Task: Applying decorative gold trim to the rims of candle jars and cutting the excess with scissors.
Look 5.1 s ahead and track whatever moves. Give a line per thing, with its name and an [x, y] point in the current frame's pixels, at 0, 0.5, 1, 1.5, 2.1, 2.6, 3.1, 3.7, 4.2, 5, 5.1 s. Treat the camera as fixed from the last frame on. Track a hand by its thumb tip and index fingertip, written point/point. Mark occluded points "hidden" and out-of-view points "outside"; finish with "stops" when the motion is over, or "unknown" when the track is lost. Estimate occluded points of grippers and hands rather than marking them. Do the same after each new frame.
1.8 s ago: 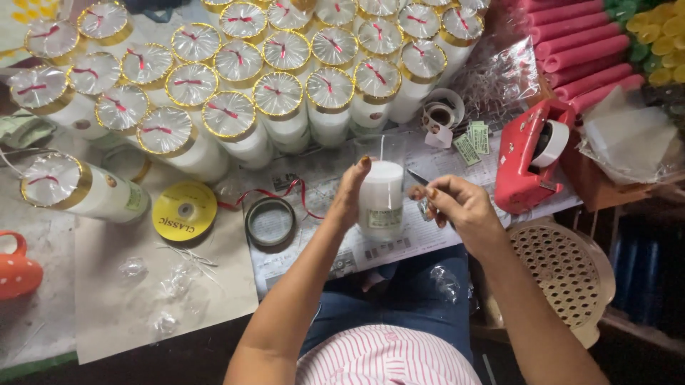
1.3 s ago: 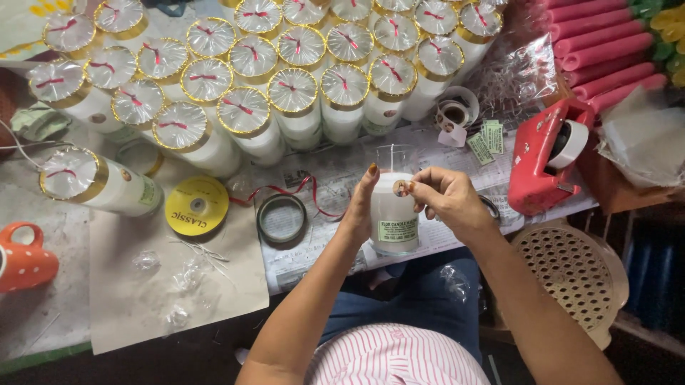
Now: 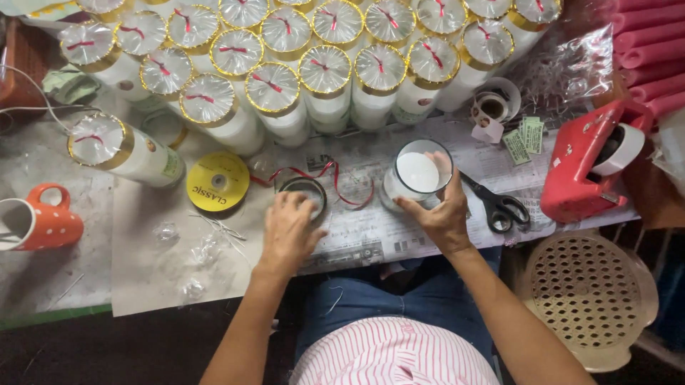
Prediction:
roll of gold tape: [302, 200] [331, 222] [385, 251] [399, 250] [406, 233] [402, 232] [399, 240] [339, 172] [340, 165] [347, 157] [347, 156]
left hand: [327, 232]/[319, 209] [318, 235]/[322, 228] [366, 254]/[373, 249] [386, 252]/[391, 247] [416, 257]/[410, 250] [413, 253]/[409, 250] [410, 257]/[404, 255] [363, 196]/[346, 200] [365, 189]/[348, 192] [368, 183]/[354, 184] [369, 183]/[355, 184]
right hand: [395, 200]/[437, 153] [427, 207]/[452, 170] [411, 247]/[395, 236] [420, 244]/[412, 242] [440, 233]/[431, 219] [430, 228]/[426, 225] [425, 238]/[427, 238] [467, 195]/[473, 199] [470, 194]/[475, 196] [468, 173]/[474, 174] [465, 168]/[472, 169]

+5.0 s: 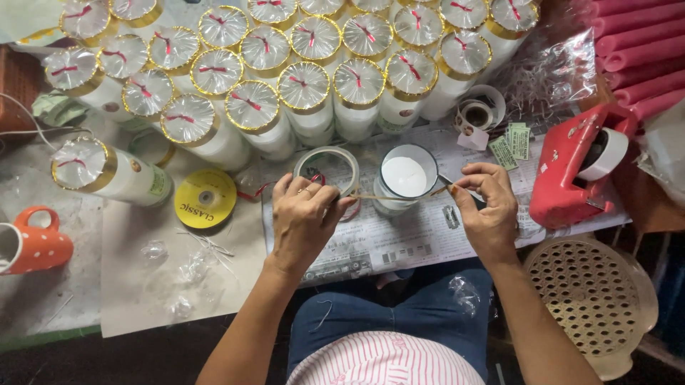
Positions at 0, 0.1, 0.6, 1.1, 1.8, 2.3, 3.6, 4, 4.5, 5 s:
glass jar with white candle: [406, 179] [406, 179] [406, 179] [402, 179] [406, 181] [406, 185] [404, 194] [400, 191] [404, 184] [407, 182]
roll of gold tape: [326, 174] [326, 174] [328, 180] [324, 183] [331, 158] [345, 162] [344, 154] [340, 172] [343, 188] [346, 190]
left hand: [351, 198]/[337, 200] [352, 198]/[338, 199] [353, 206]/[339, 207] [348, 207]/[337, 207] [356, 184]/[341, 185] [374, 186]/[356, 188] [362, 183]/[350, 181] [371, 198]/[355, 194] [378, 205]/[362, 206] [382, 206]/[367, 205]
right hand: [452, 185]/[458, 186] [449, 180]/[456, 181] [445, 177]/[443, 176] [404, 214]/[434, 158] [385, 206]/[427, 152] [399, 220]/[414, 153] [385, 224]/[418, 163] [403, 229]/[401, 155] [401, 220]/[408, 149] [379, 219]/[431, 163]

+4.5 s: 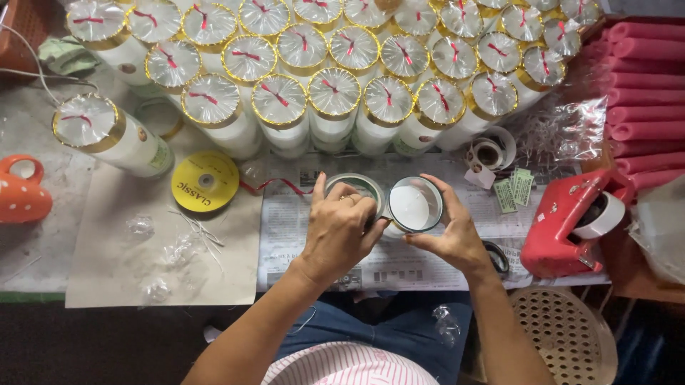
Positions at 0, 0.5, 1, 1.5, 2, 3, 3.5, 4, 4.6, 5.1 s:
glass jar with white candle: [412, 206] [415, 205] [410, 213] [410, 212] [418, 207] [408, 213] [417, 213] [410, 208] [400, 217] [395, 212]
roll of gold tape: [353, 199] [355, 202] [347, 170] [356, 181] [358, 197] [361, 172] [365, 195] [351, 190] [359, 163] [341, 182]
left hand: [385, 223]/[369, 221] [388, 225]/[374, 221] [361, 201]/[348, 196] [382, 212]/[365, 207] [391, 220]/[374, 223] [385, 208]/[368, 201] [397, 220]/[379, 224] [367, 221]/[355, 220] [372, 193]/[363, 184] [370, 213]/[356, 205]
right hand: [403, 242]/[423, 174] [381, 237]/[443, 192] [386, 234]/[430, 191] [405, 249]/[417, 179] [384, 233]/[447, 196] [411, 249]/[418, 173] [400, 253]/[437, 195] [377, 228]/[429, 191] [385, 250]/[413, 185] [396, 252]/[417, 174]

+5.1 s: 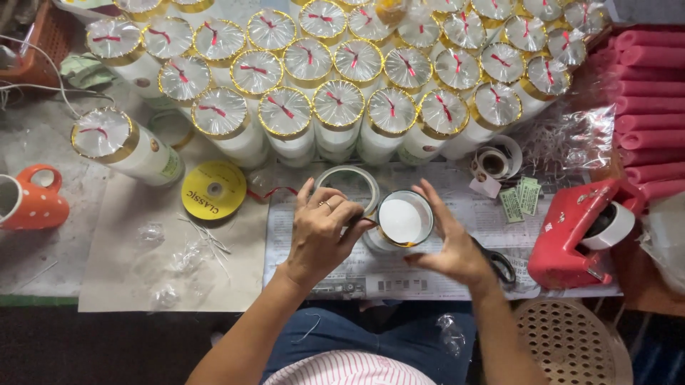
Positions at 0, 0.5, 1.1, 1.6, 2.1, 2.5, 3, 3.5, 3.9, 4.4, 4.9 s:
roll of gold tape: [347, 191] [347, 215] [350, 168] [368, 175] [363, 189] [347, 214] [331, 168] [369, 170] [367, 175] [359, 183] [356, 186]
black scissors: [491, 259] [491, 259] [491, 259] [491, 259] [491, 259] [491, 259] [491, 259] [491, 259] [491, 259] [491, 259] [475, 252]
left hand: [375, 222]/[361, 215] [385, 236]/[371, 237] [364, 200]/[355, 193] [377, 204]/[370, 197] [386, 222]/[373, 216] [385, 238]/[373, 236] [344, 200]/[337, 196] [379, 196]/[371, 190] [376, 201]/[371, 195] [374, 208]/[364, 200] [372, 207]/[362, 204]
right hand: [401, 261]/[422, 184] [376, 244]/[434, 199] [386, 255]/[423, 197] [398, 261]/[418, 193] [396, 260]/[445, 213] [380, 246]/[432, 196] [389, 260]/[426, 201] [396, 266]/[414, 196] [403, 265]/[401, 191] [407, 272]/[436, 223] [491, 275]/[492, 258]

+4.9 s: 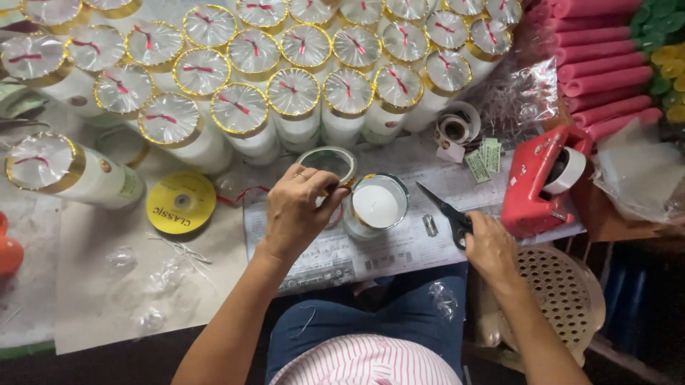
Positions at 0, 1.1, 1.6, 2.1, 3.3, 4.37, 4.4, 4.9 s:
glass jar with white candle: [376, 205] [376, 205] [376, 205] [377, 208] [388, 181] stops
roll of gold tape: [326, 171] [325, 160] [303, 170] [289, 209] stops
black scissors: [452, 216] [375, 182] [401, 152] [436, 207] [458, 210] stops
strip of clear tape: hidden hidden hidden hidden hidden [432, 238] [430, 237] [411, 242]
left hand: [346, 189]/[336, 188] [323, 182]/[327, 198] [310, 196]/[314, 198] [383, 245]/[349, 189] [371, 216]/[323, 171] [431, 261]/[406, 225] [430, 255]/[406, 225] [403, 242]/[400, 243]
right hand: [470, 236]/[468, 219] [402, 189]/[420, 168] [432, 152]/[434, 149] [455, 223]/[454, 203] [586, 211]/[591, 217] [442, 235]/[448, 250] [439, 236]/[445, 252] [463, 231]/[426, 222]

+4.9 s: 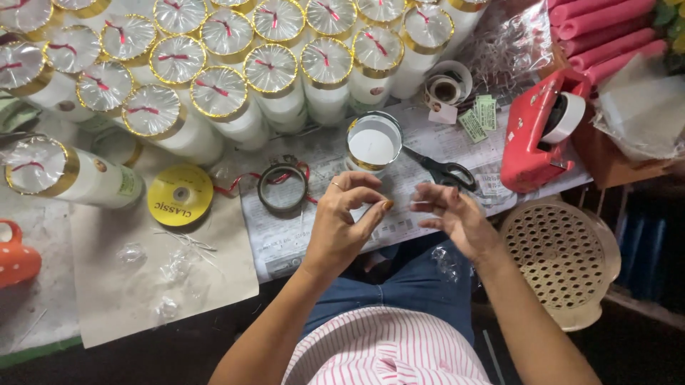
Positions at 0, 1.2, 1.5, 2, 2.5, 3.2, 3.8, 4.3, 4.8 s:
glass jar with white candle: [372, 147] [372, 147] [372, 147] [372, 147] [372, 140] [370, 143] [363, 150] [363, 150] [357, 152]
strip of clear tape: [401, 205] [374, 167] [373, 164] [377, 161] [376, 162] hidden hidden hidden hidden
strip of clear tape: hidden hidden hidden hidden hidden hidden [558, 157] [524, 203] [483, 199]
left hand: [389, 205]/[387, 206] [350, 162]/[346, 161] [353, 158]/[349, 154] [346, 147]/[341, 146] [362, 167]/[366, 159] [385, 170]/[366, 170] [368, 168]/[350, 153] [330, 168]/[321, 160] [364, 190]/[340, 118]
right hand: [453, 189]/[418, 187] [397, 167]/[402, 166] [397, 163]/[405, 159] [404, 152]/[410, 147] [385, 167]/[386, 161] [442, 148]/[441, 131] [565, 141]/[566, 141] [538, 197]/[536, 199] [493, 197]/[492, 199]

